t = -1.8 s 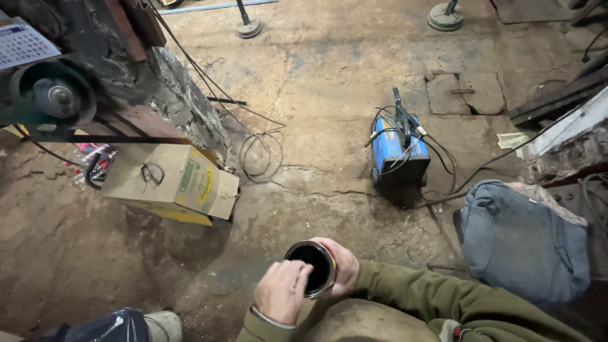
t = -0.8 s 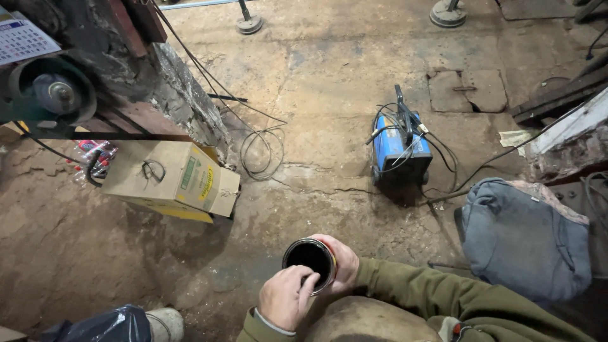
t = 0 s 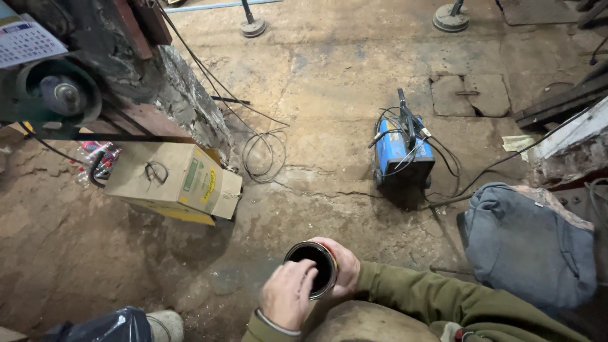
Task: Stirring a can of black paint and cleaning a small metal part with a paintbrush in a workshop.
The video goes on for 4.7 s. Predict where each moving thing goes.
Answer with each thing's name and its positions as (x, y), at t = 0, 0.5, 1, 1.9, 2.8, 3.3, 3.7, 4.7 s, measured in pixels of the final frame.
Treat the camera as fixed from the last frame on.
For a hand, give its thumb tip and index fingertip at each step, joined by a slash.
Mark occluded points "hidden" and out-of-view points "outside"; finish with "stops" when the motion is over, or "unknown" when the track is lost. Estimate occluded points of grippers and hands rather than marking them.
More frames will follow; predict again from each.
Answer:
open can of black paint: (312, 269) (311, 264) (312, 267) (316, 278) (342, 269) (353, 261) (359, 262) (358, 256)
left hand: (311, 272)/(307, 268) (310, 268)/(307, 266) (311, 270)/(309, 268) (311, 276)/(310, 272) (345, 272)/(343, 269) (358, 266)/(357, 262) (358, 261)/(355, 256) (365, 260)/(362, 256)
right hand: (315, 293)/(314, 241) (313, 287)/(317, 237) (314, 291)/(317, 239) (316, 304)/(323, 251) (342, 292)/(345, 243) (353, 283)/(359, 236) (356, 285)/(362, 236) (357, 277)/(361, 231)

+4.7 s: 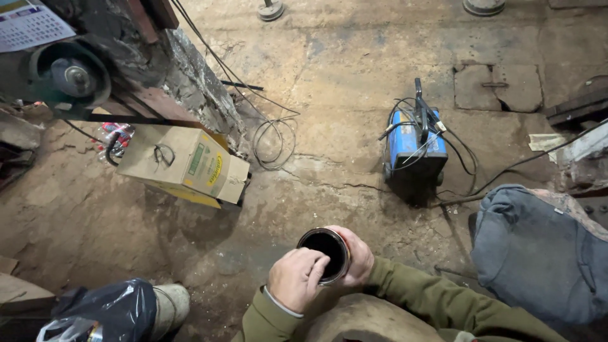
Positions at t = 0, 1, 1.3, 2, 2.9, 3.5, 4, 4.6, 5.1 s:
right hand: (323, 275)/(329, 230) (326, 278)/(333, 229) (325, 275)/(334, 228) (328, 276)/(341, 226) (326, 276)/(337, 227) stops

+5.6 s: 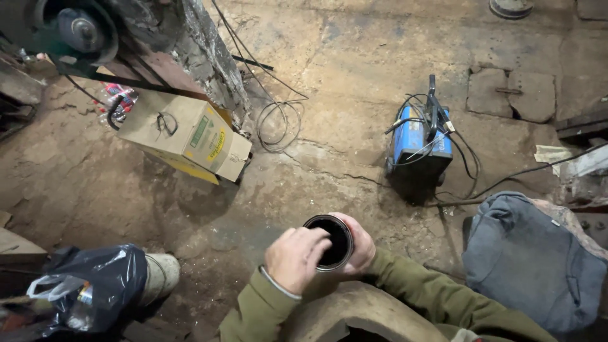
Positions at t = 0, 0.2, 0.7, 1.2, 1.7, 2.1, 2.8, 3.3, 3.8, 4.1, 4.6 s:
left hand: (323, 242)/(321, 237) (331, 252)/(327, 251) (330, 248)/(327, 246) (336, 248)/(333, 245) (332, 246)/(331, 239) (329, 240)/(326, 235) (336, 246)/(335, 240) (328, 240)/(327, 234) (328, 249)/(327, 244) (335, 254)/(335, 247) (326, 244)/(325, 238)

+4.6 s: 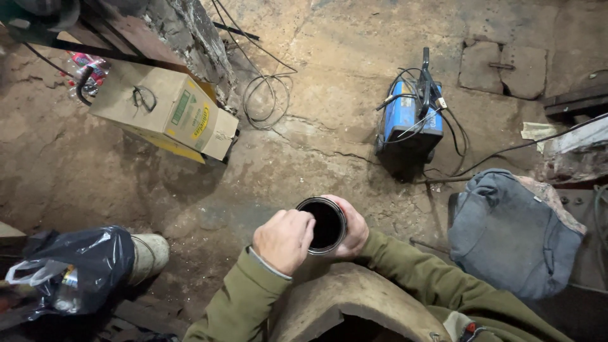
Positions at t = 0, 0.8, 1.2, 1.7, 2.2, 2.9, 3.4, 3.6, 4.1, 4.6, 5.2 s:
open can of black paint: (320, 225) (316, 227) (312, 230) (310, 234) (308, 230) (308, 230) (309, 237) (313, 225) (313, 226) (306, 228) (303, 236)
left hand: (318, 230)/(317, 225) (323, 241)/(323, 235) (309, 235)/(308, 231) (318, 246)/(318, 240) (316, 243)/(315, 238) (308, 234)/(304, 230) (316, 246)/(316, 242) (315, 233)/(314, 229) (313, 230)/(309, 229) (302, 232)/(300, 226) (301, 241)/(297, 238)
right hand: (316, 250)/(325, 200) (314, 250)/(322, 203) (310, 252)/(318, 208) (308, 254)/(320, 204) (306, 256)/(323, 206) (307, 261)/(316, 207) (311, 253)/(324, 200) (315, 253)/(326, 198) (311, 249)/(323, 199) (304, 250)/(316, 200) (304, 258)/(314, 204)

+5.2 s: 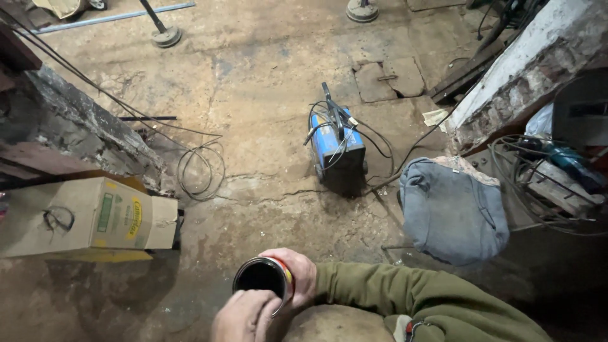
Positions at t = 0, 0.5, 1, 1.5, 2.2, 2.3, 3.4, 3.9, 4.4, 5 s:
open can of black paint: (264, 284) (264, 280) (269, 273) (269, 273) (271, 277) (271, 276) (275, 268) stops
left hand: (264, 291)/(259, 289) (256, 284)/(253, 281) (262, 279)/(259, 275) (267, 281)/(265, 275) (267, 283)/(263, 281) (268, 282)/(265, 277) (276, 278)/(274, 274) (276, 277)/(273, 274) (270, 273)/(268, 272) (279, 277)/(275, 273)
right hand: (273, 305)/(264, 249) (273, 307)/(266, 250) (276, 302)/(266, 247) (279, 300)/(271, 246) (279, 302)/(271, 246) (278, 301)/(271, 247) (283, 293)/(275, 238) stops

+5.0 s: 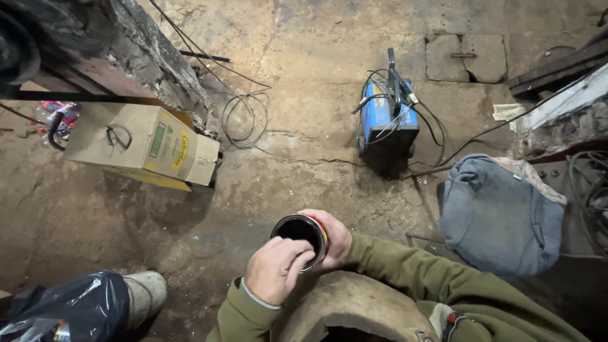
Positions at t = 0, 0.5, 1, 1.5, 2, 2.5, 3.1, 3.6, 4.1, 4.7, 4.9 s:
left hand: (306, 250)/(302, 246) (299, 243)/(297, 243) (296, 241)/(293, 237) (305, 247)/(304, 241) (298, 244)/(296, 242) (307, 247)/(306, 239) (308, 246)/(307, 239) (302, 238)/(300, 231) (305, 243)/(303, 237) (292, 244)/(291, 240) (294, 254)/(293, 250)

